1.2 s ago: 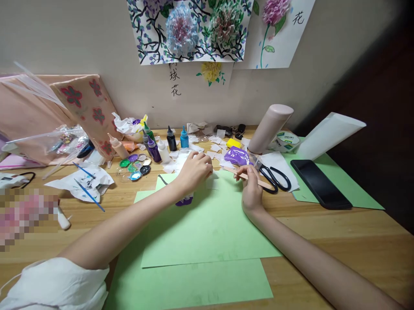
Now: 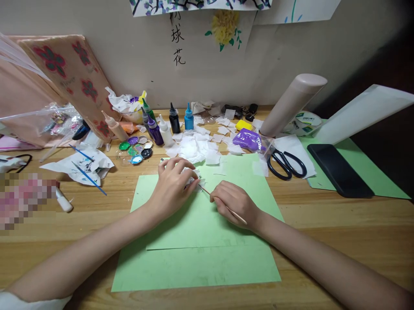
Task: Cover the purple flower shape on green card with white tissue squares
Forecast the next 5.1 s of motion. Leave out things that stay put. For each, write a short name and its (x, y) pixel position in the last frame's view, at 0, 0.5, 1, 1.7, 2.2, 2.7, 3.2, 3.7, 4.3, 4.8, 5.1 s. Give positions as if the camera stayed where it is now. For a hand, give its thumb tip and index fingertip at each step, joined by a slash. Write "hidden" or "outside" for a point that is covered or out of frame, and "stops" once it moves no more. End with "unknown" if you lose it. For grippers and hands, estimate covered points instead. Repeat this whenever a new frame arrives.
wooden craft stick: (223, 205) (220, 196) (219, 174) (224, 163) (237, 182) (213, 187) (212, 185) (218, 203) (218, 203) (217, 196) (215, 194)
white tissue square: (199, 183) (195, 179) (192, 175) hidden hidden hidden hidden hidden hidden hidden hidden
white tissue square: hidden hidden hidden (212, 158) (209, 182) (194, 190) (191, 186) (188, 184) (191, 183) stops
left hand: (197, 177)/(195, 178) (188, 200)/(177, 210) (188, 201)/(179, 209) (187, 199)/(178, 208) (186, 199)/(194, 192) (183, 191)/(189, 180) (183, 196)/(192, 187) (181, 185)/(178, 182) (187, 181)/(185, 182) (187, 179)/(184, 180) (181, 174)/(182, 177)
right hand: (215, 198)/(211, 206) (212, 191)/(212, 199) (210, 165)/(210, 179) (215, 166)/(216, 160) (216, 180)/(225, 178) (201, 186)/(205, 186) (200, 184)/(204, 182) (214, 197)/(209, 208) (212, 195)/(208, 206) (211, 187)/(206, 198) (209, 185)/(206, 197)

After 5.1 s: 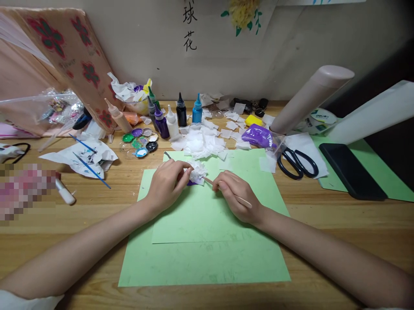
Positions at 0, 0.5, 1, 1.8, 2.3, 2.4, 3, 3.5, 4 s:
wooden craft stick: (227, 192) (228, 183) (228, 199) (208, 163) (236, 165) (252, 159) (233, 167) (214, 176) (218, 176)
white tissue square: hidden hidden hidden hidden hidden (222, 166) (219, 167) (195, 173) (197, 173)
left hand: (190, 170)/(190, 172) (193, 185)/(185, 197) (192, 184)/(183, 196) (191, 185)/(183, 197) (197, 203)/(187, 210) (199, 207)/(188, 211) (193, 190)/(190, 195) (188, 184)/(193, 165) (190, 180)/(193, 175)
right hand: (220, 182)/(216, 194) (219, 172)/(216, 184) (220, 190)/(215, 201) (201, 151)/(205, 170) (226, 152)/(230, 172) (239, 146)/(235, 158) (229, 172)/(230, 176) (206, 184)/(212, 187) (209, 184)/(214, 185)

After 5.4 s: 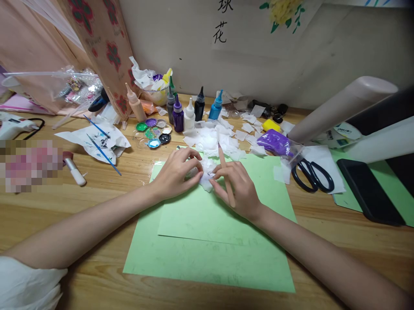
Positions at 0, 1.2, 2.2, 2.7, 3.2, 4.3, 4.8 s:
wooden craft stick: (226, 174) (231, 198) (239, 199) (241, 200) (230, 196) (242, 187) (251, 181)
left hand: (201, 172)/(200, 172) (200, 172)/(201, 172) (201, 175)/(203, 173) (203, 175)/(204, 176) (202, 172)/(203, 173) (160, 201)/(173, 197) unknown
right hand: (216, 180)/(216, 182) (221, 193)/(222, 203) (236, 191)/(233, 207) (238, 193)/(235, 210) (223, 188)/(223, 203) (244, 177)/(236, 197) (260, 171)/(242, 192)

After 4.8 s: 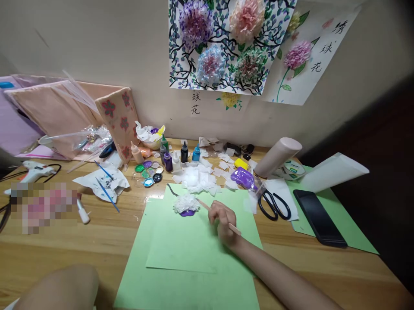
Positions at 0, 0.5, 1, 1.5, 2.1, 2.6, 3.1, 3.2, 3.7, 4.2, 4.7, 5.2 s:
wooden craft stick: (218, 216) (232, 192) (228, 192) (223, 205) (218, 204) (213, 210) (214, 211) (214, 214) (202, 227) (201, 220) (200, 235) (199, 233)
white tissue square: hidden hidden (192, 167) (179, 178) (178, 185) (179, 178) (190, 174) (180, 188) (179, 233) (187, 222) (183, 220) (180, 218)
right hand: (221, 209)/(214, 225) (223, 187)/(224, 189) (219, 189)/(221, 191) (217, 198)/(211, 204) (228, 200)/(210, 208) (217, 191)/(216, 214) (217, 195)/(215, 217) (215, 197)/(216, 220) (196, 219)/(197, 234) (200, 212)/(195, 227) (196, 233)/(194, 244) (195, 231)/(192, 240)

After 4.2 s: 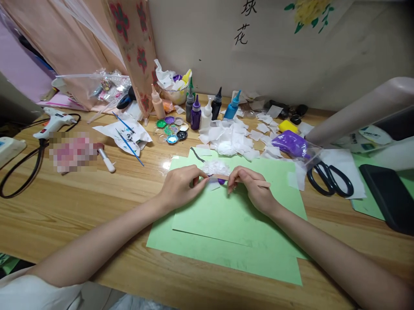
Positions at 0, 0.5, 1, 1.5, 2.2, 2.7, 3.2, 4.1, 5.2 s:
wooden craft stick: (239, 180) (238, 195) (236, 192) (238, 186) (234, 169) (241, 202) (225, 201) (238, 202) (217, 140)
white tissue square: (213, 183) (210, 179) (207, 177) (209, 175) (209, 171) (208, 174) hidden hidden hidden
left hand: (207, 179)/(205, 180) (205, 175)/(203, 176) (196, 166)/(195, 170) (197, 168)/(196, 172) (196, 168)/(198, 175) (196, 168)/(199, 174) (196, 169)/(198, 174) (196, 169)/(199, 175) (193, 169)/(197, 173)
right hand: (238, 170)/(230, 186) (234, 192)/(229, 203) (233, 190)/(226, 199) (233, 182)/(228, 195) (222, 158)/(222, 177) (229, 196)/(230, 208) (213, 194)/(219, 203) (224, 193)/(228, 206) (211, 134)/(219, 132)

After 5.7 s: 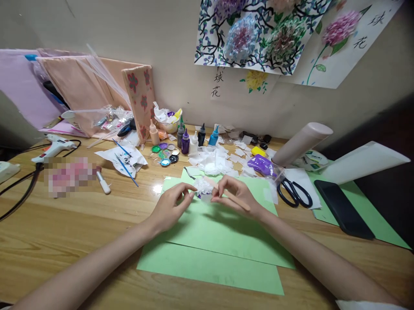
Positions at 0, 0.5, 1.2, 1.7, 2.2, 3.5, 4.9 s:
wooden craft stick: (230, 201) (231, 200) (229, 208) (226, 201) (217, 185) (229, 201) (241, 201)
white tissue square: (204, 189) (209, 200) (205, 194) (203, 191) (202, 188) (205, 189) hidden
left hand: (193, 193)/(195, 193) (200, 201)/(199, 206) (198, 196)/(196, 200) (195, 192)/(193, 199) (198, 199)/(198, 206) (199, 201)/(204, 191) (192, 168)/(190, 170)
right hand: (212, 198)/(220, 194) (219, 197)/(222, 200) (225, 203)/(221, 214) (220, 193)/(219, 207) (209, 172)/(214, 191) (225, 195)/(224, 209) (240, 190)/(235, 210)

